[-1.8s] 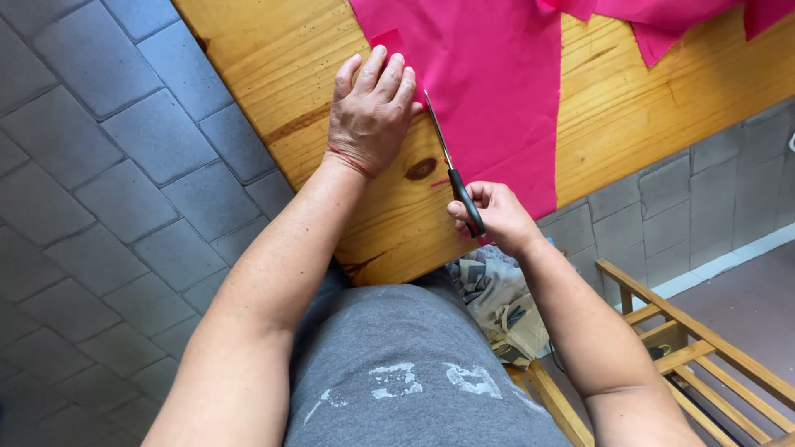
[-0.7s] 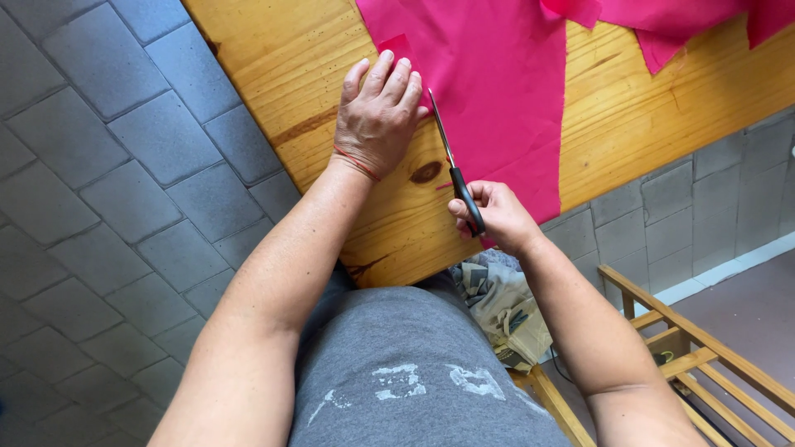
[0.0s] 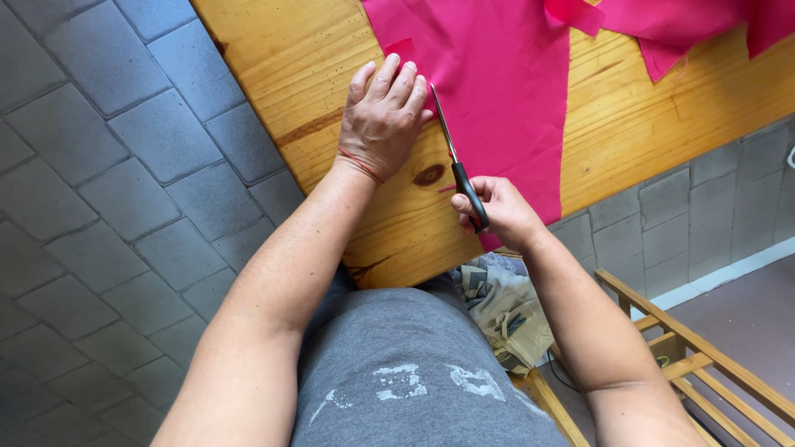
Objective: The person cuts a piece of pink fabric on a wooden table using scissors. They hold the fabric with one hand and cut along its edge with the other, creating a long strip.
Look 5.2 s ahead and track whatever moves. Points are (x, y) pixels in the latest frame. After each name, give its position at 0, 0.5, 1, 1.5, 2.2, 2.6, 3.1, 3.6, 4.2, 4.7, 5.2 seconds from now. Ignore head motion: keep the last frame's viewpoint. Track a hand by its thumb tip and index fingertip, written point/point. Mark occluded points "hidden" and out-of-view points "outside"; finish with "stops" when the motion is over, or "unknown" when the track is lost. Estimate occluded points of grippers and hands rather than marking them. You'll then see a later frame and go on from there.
black-handled scissors: (456, 163) (456, 156) (456, 150) (454, 144) (451, 134) (452, 130) (450, 125) (447, 120) (481, 141) (456, 192) (386, 182)
long flat piece of pink fabric: (494, 77) (494, 76) (494, 76) (494, 76) (493, 75) (493, 74) (492, 74) (492, 74) (493, 69) (486, 55) (483, 61)
left hand: (431, 110)/(423, 80) (432, 109)/(423, 78) (433, 107)/(424, 76) (431, 110)/(423, 78) (432, 110)/(423, 79) (431, 110)/(423, 80) (429, 113)/(422, 84) (430, 110)/(422, 83) (432, 106)/(421, 79) (400, 68)/(390, 35) (372, 2)/outside
right hand: (452, 201)/(466, 205) (453, 194)/(469, 200) (451, 189)/(469, 194) (451, 183)/(466, 188) (449, 175)/(461, 180) (448, 170)/(464, 176) (446, 165)/(463, 172) (445, 161)/(463, 168) (460, 187)/(478, 184) (432, 201)/(461, 173) (395, 184)/(420, 156)

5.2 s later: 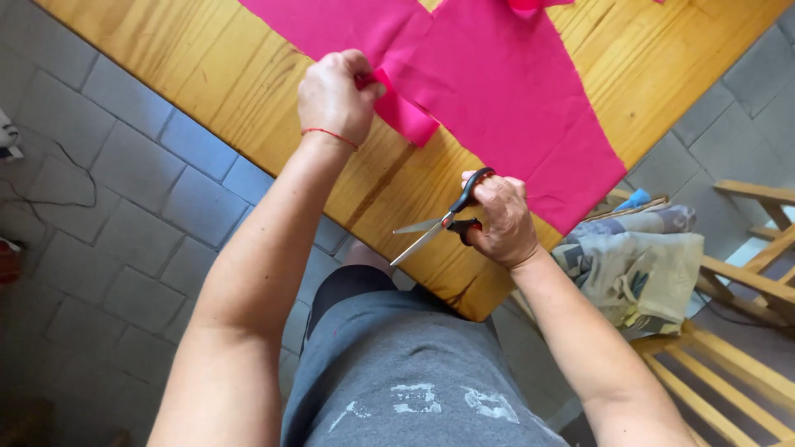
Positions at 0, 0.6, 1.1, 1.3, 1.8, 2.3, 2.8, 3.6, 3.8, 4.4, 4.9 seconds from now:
black-handled scissors: (448, 220) (397, 199) (376, 178) (374, 178) (371, 177) (372, 174) (372, 172) (370, 170) (371, 171) (374, 171) (380, 172)
long flat piece of pink fabric: (484, 81) (477, 76) (466, 70) (465, 70) (466, 73) (466, 71) (467, 71) (467, 71) (467, 72) (465, 67) (453, 68)
left hand: (375, 88)/(373, 81) (314, 23)/(313, 21) (305, 14)/(301, 14) (299, 15)/(297, 11) (302, 12)/(284, 3) (295, 18)/(286, 11) (300, 23)/(286, 18) (296, 21)/(283, 17) (296, 24)/(280, 19) (285, 26)/(286, 18) (362, 62)/(310, 30)
right hand: (456, 217)/(467, 187) (407, 195)/(419, 160) (418, 174)/(397, 135) (419, 178)/(396, 138) (417, 176)/(394, 137) (414, 171)/(394, 135) (415, 173)/(395, 135) (414, 169)/(394, 133) (414, 174)/(394, 133) (416, 172)/(397, 133) (423, 179)/(396, 134)

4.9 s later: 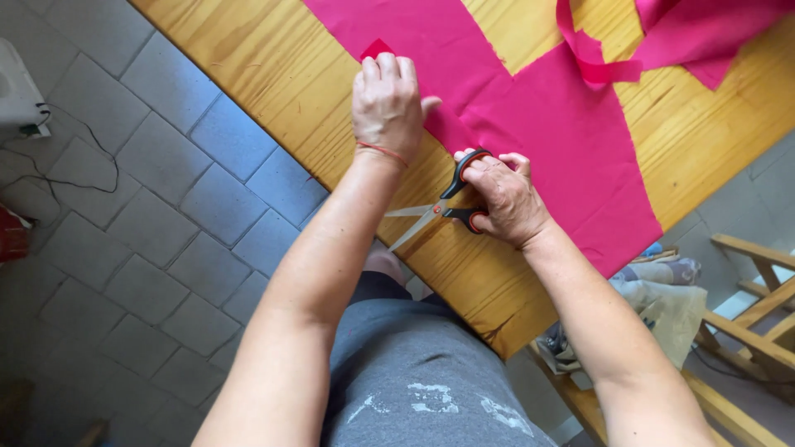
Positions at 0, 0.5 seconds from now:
left hand: (435, 104)/(399, 72) (451, 122)/(396, 61)

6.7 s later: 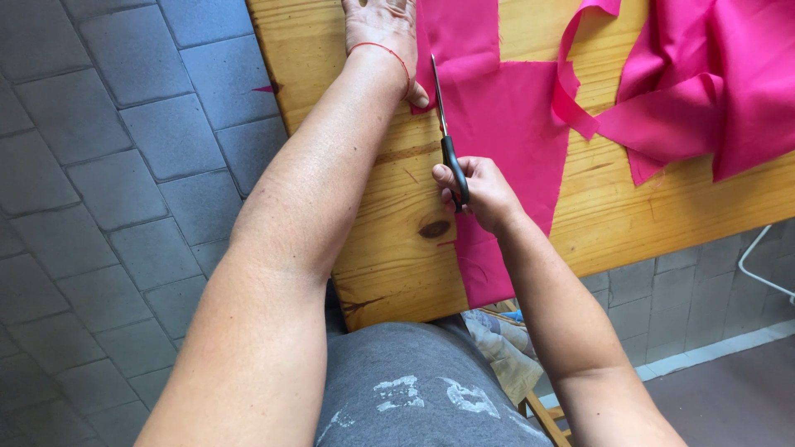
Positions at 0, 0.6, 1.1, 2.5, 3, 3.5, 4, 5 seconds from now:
black-handled scissors: (445, 135) (444, 128) (443, 120) (441, 101) (438, 94) (436, 88) (434, 81) (434, 69)
long flat piece of pink fabric: hidden (491, 112) (491, 111) (491, 107) (490, 105) (491, 104) (491, 101) (491, 90)
right hand: (435, 169)/(450, 184) (433, 161)/(449, 177) (429, 151)/(450, 171) (424, 129)/(450, 152) (420, 123)/(446, 148) (417, 116)/(440, 144) (415, 109)/(435, 139) (413, 92)/(428, 122)

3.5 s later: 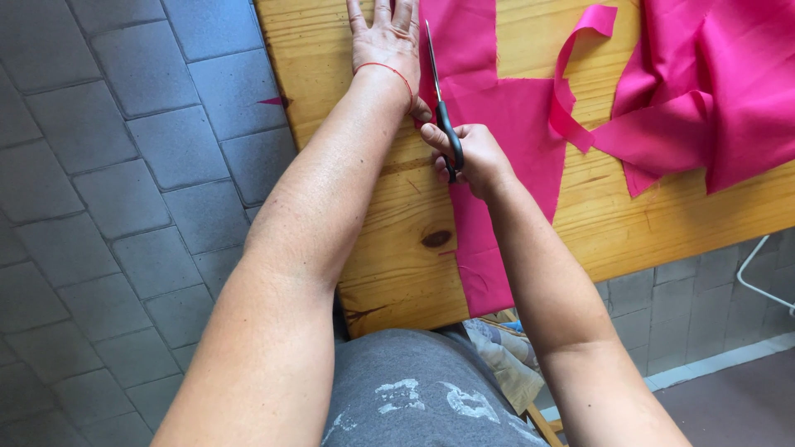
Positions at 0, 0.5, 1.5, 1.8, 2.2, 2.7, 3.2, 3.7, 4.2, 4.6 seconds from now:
black-handled scissors: (440, 101) (438, 93) (438, 82) (437, 79) (438, 73) (439, 70) (439, 66) (474, 112) (483, 160) (509, 261)
long flat piece of pink fabric: (492, 115) (492, 113) (492, 102) (493, 101) (493, 99) (495, 99) (495, 96) (493, 107) (467, 97) (463, 122)
left hand: (428, 124)/(422, 8) (428, 123)/(420, 3) (409, 74)/outside (410, 73)/outside (415, 88)/outside (423, 102)/outside (421, 94)/outside (436, 121)/outside (429, 131)/(411, 5) (452, 237)/(433, 144)
right hand: (422, 127)/(443, 153) (419, 120)/(439, 149) (418, 104)/(432, 133) (413, 103)/(434, 130) (418, 97)/(423, 124) (418, 96)/(421, 122) (418, 90)/(426, 122) (447, 147)/(475, 153) (458, 186)/(519, 142) (485, 277)/(536, 236)

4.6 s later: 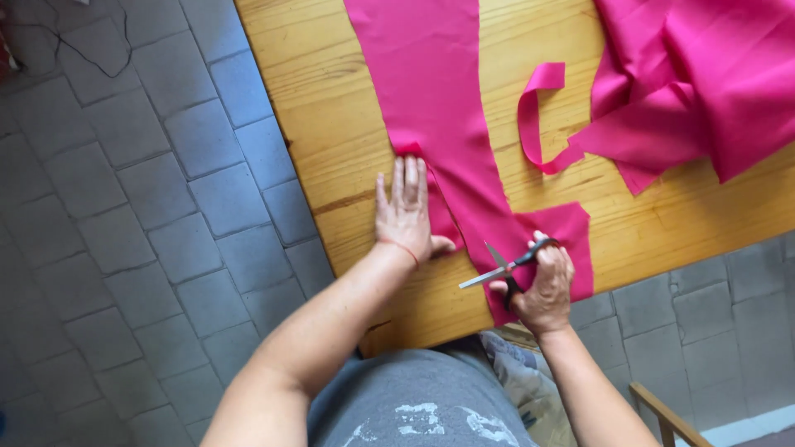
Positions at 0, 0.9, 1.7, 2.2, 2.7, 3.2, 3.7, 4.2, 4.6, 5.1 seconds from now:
black-handled scissors: (509, 268) (506, 304) (505, 277) (442, 288) (393, 260) stops
long flat piece of pink fabric: (447, 143) (460, 170) (457, 173) (450, 109) (436, 95) (433, 93) stops
left hand: (453, 250)/(422, 165) (436, 242)/(435, 210) (390, 140)/(409, 128) (366, 39)/(378, 31) (367, 34)/(380, 31) (363, 40)/(367, 38) (361, 49)/(364, 39) stops
right hand: (487, 287)/(532, 241) (481, 314)/(523, 272) (475, 299)/(521, 268) (440, 283)/(475, 259) (395, 259)/(426, 243) stops

